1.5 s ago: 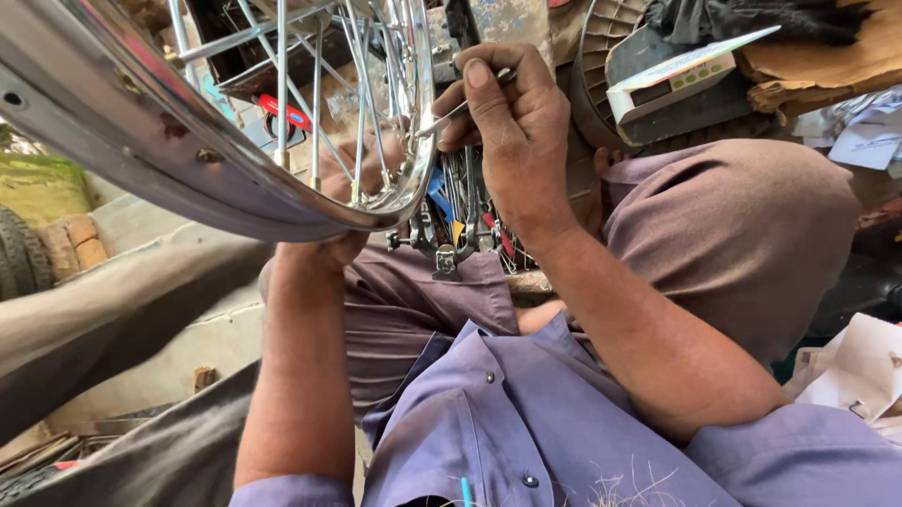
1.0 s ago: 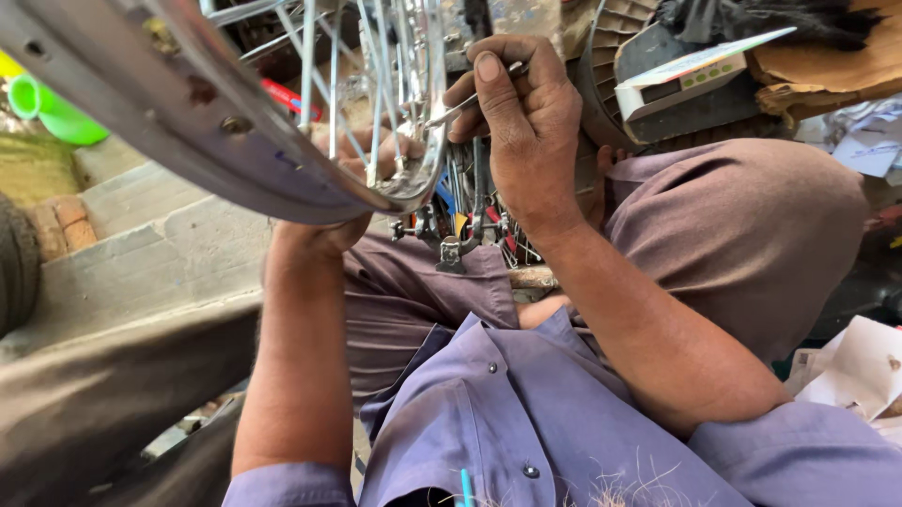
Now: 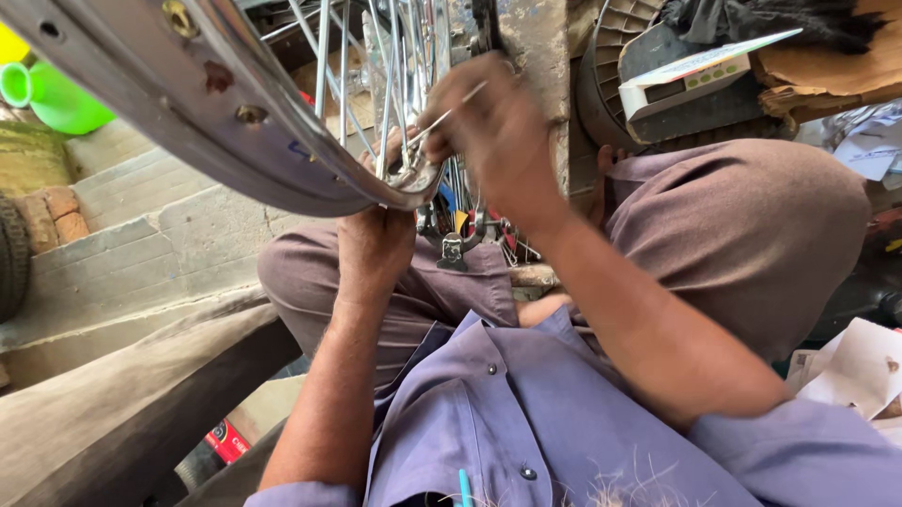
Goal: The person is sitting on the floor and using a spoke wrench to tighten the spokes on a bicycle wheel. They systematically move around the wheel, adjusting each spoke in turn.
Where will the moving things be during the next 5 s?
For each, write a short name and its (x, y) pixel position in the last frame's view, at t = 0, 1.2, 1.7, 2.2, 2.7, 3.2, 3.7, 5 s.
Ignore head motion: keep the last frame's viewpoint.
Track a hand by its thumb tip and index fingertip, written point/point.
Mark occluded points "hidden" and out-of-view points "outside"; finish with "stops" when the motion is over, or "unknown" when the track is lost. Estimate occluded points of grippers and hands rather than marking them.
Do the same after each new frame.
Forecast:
chrome spoked wheel: (296, 85) (341, 85) (334, 92) (331, 104) (325, 101) (325, 95) (317, 89) (336, 100)
thin metal spoke wrench: (450, 111) (479, 94) (479, 95) (435, 144) (457, 111) (436, 148) (456, 120) (466, 109)
left hand: (404, 189)/(400, 152) (412, 174)/(418, 160) (414, 176)/(416, 150) (421, 169)/(414, 135) (421, 179)/(403, 137) (413, 181)/(416, 161) (407, 182)/(406, 163) (419, 168)/(407, 136)
right hand: (462, 81)/(448, 87) (498, 64)/(484, 60) (499, 64)/(485, 63) (407, 156)/(422, 151) (474, 76)/(460, 89) (431, 131)/(436, 131) (477, 90)/(468, 87) (482, 70)/(467, 66)

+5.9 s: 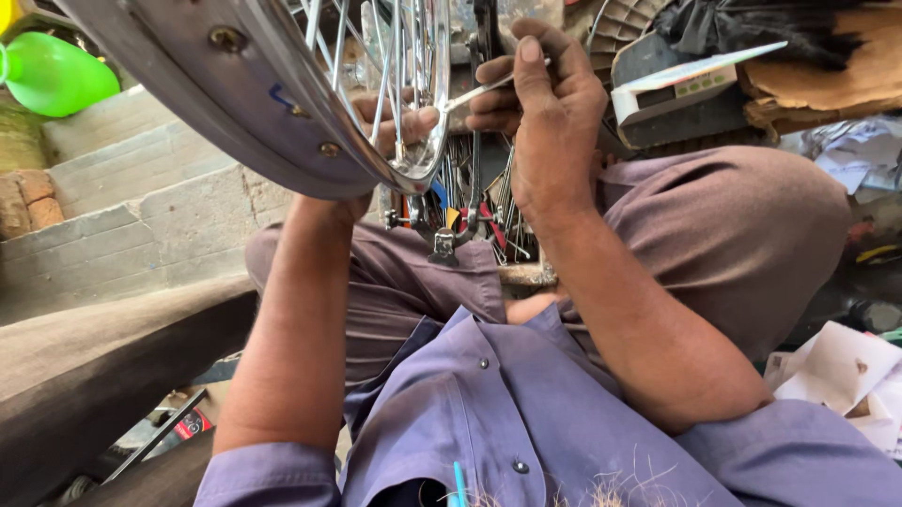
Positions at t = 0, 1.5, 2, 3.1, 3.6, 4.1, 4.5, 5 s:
chrome spoked wheel: (310, 77) (340, 81) (329, 80) (345, 92) (331, 90) (346, 87) (341, 69) (336, 78)
thin metal spoke wrench: (489, 86) (452, 106) (463, 108) (472, 114) (449, 115) (456, 104) (467, 104) (451, 101)
left hand: (414, 113)/(406, 100) (409, 159)/(408, 117) (400, 166)/(401, 136) (404, 165)/(408, 132) (400, 160)/(394, 129) (407, 154)/(408, 138) (406, 147)/(404, 131) (401, 154)/(406, 134)
right hand: (530, 46)/(516, 27) (476, 69)/(464, 67) (474, 68)/(458, 70) (495, 81)/(481, 72) (447, 93)/(446, 83) (460, 84)/(454, 78) (497, 74)/(488, 67) (473, 88)/(469, 82)

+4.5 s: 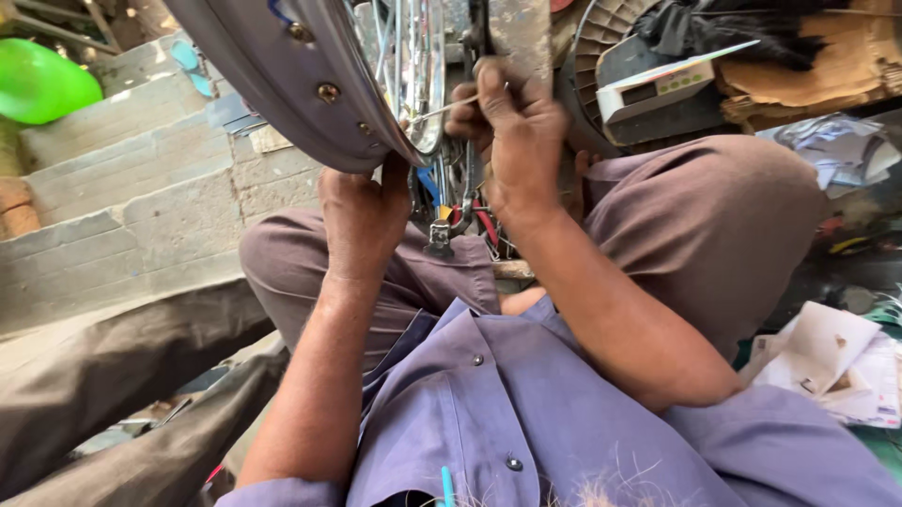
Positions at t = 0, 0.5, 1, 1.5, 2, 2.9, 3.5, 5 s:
chrome spoked wheel: (335, 68) (330, 77) (329, 79) (317, 72) (287, 70) (272, 66) (265, 51) (273, 72)
thin metal spoke wrench: (458, 103) (444, 98) (448, 107) (441, 108) (438, 112) (446, 127) (436, 104) (425, 92)
left hand: (399, 145)/(397, 129) (394, 152)/(399, 132) (394, 144)/(394, 137) (394, 154)/(393, 121) (390, 153)/(374, 126) (399, 166)/(381, 115) (380, 180)/(367, 131) (416, 174)/(393, 139)
right hand: (487, 74)/(478, 67) (466, 86)/(461, 80) (467, 85)/(459, 76) (457, 99)/(459, 93) (473, 63)/(462, 59) (423, 118)/(417, 99) (480, 48)/(449, 46) (451, 31)/(417, 40)

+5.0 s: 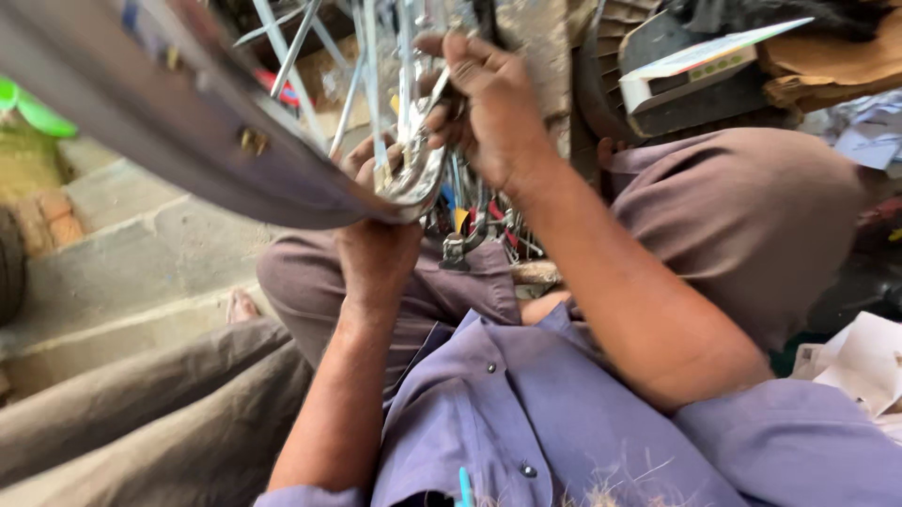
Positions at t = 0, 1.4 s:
chrome spoked wheel: (275, 87) (263, 65)
thin metal spoke wrench: (433, 96) (456, 110)
right hand: (456, 29)/(422, 40) (501, 83)/(466, 71)

